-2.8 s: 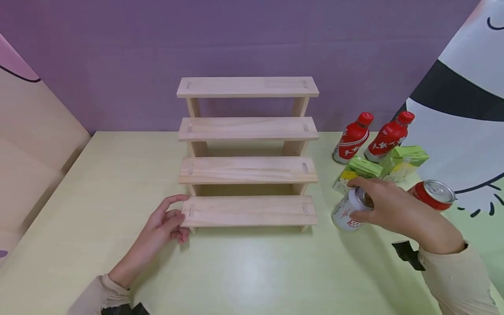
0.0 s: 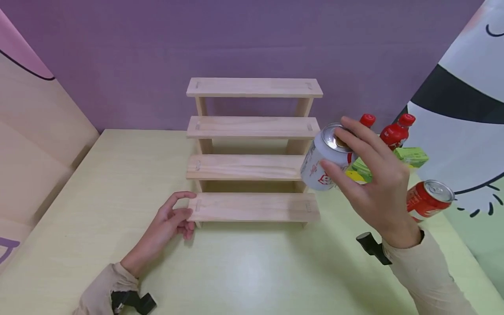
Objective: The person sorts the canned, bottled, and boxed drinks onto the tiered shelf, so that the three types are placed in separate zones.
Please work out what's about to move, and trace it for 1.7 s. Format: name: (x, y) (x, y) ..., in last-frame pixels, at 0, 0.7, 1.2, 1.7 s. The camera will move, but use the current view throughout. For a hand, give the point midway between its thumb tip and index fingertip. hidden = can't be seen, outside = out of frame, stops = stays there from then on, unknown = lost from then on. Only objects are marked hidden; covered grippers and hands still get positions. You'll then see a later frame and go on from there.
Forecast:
white soda can: (328, 158) (296, 140) (271, 120) (243, 91)
right hand: (337, 149) (299, 132) (274, 111) (245, 77)

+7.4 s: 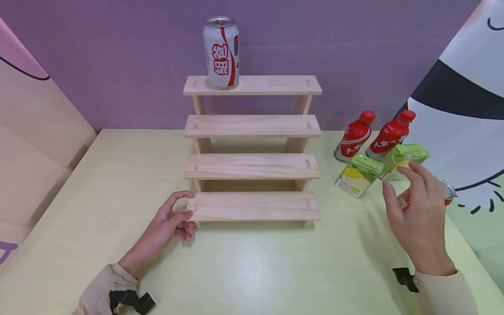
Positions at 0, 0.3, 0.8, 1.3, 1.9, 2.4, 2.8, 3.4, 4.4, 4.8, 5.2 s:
red cola can: (421, 198) (421, 198) (421, 198) (418, 200) (418, 199) (418, 199) (418, 199) (417, 200) (415, 193) (409, 188) (405, 183)
right hand: (396, 176) (416, 179) (434, 184) (432, 189) (429, 190) (428, 189) (425, 191) (425, 190) (420, 183) (413, 182) (409, 176)

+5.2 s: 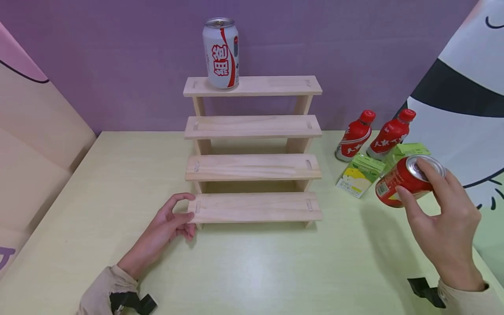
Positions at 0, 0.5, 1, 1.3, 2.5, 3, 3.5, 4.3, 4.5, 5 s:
red cola can: (408, 181) (406, 178) (403, 166) (401, 156) (370, 124) (346, 96) (311, 69) (295, 55) stops
right hand: (411, 175) (410, 172) (407, 160) (403, 149) (373, 115) (351, 88) (318, 57) (300, 38) stops

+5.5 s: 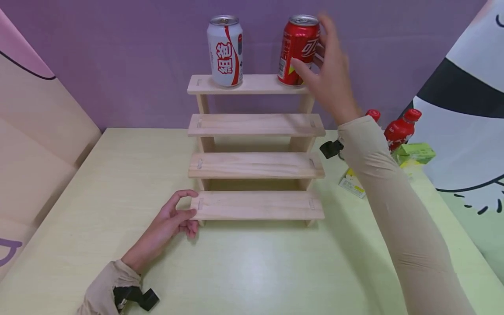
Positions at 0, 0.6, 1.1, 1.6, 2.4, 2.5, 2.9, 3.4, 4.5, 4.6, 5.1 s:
right hand: (312, 44) (340, 80) (359, 114) (367, 144) (387, 168) (386, 171) (391, 172) (386, 172) (378, 179) stops

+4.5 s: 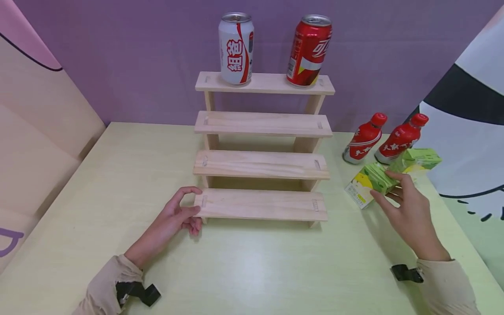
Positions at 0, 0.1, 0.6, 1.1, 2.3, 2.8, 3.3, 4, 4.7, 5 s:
green and yellow juice box: (371, 185) (371, 185) (371, 185) (372, 186) (362, 178) (361, 175) (354, 171) (350, 154) (313, 114) (290, 106)
right hand: (383, 182) (383, 182) (383, 183) (384, 182) (376, 174) (377, 174) (369, 167) (364, 148) (334, 110) (312, 97)

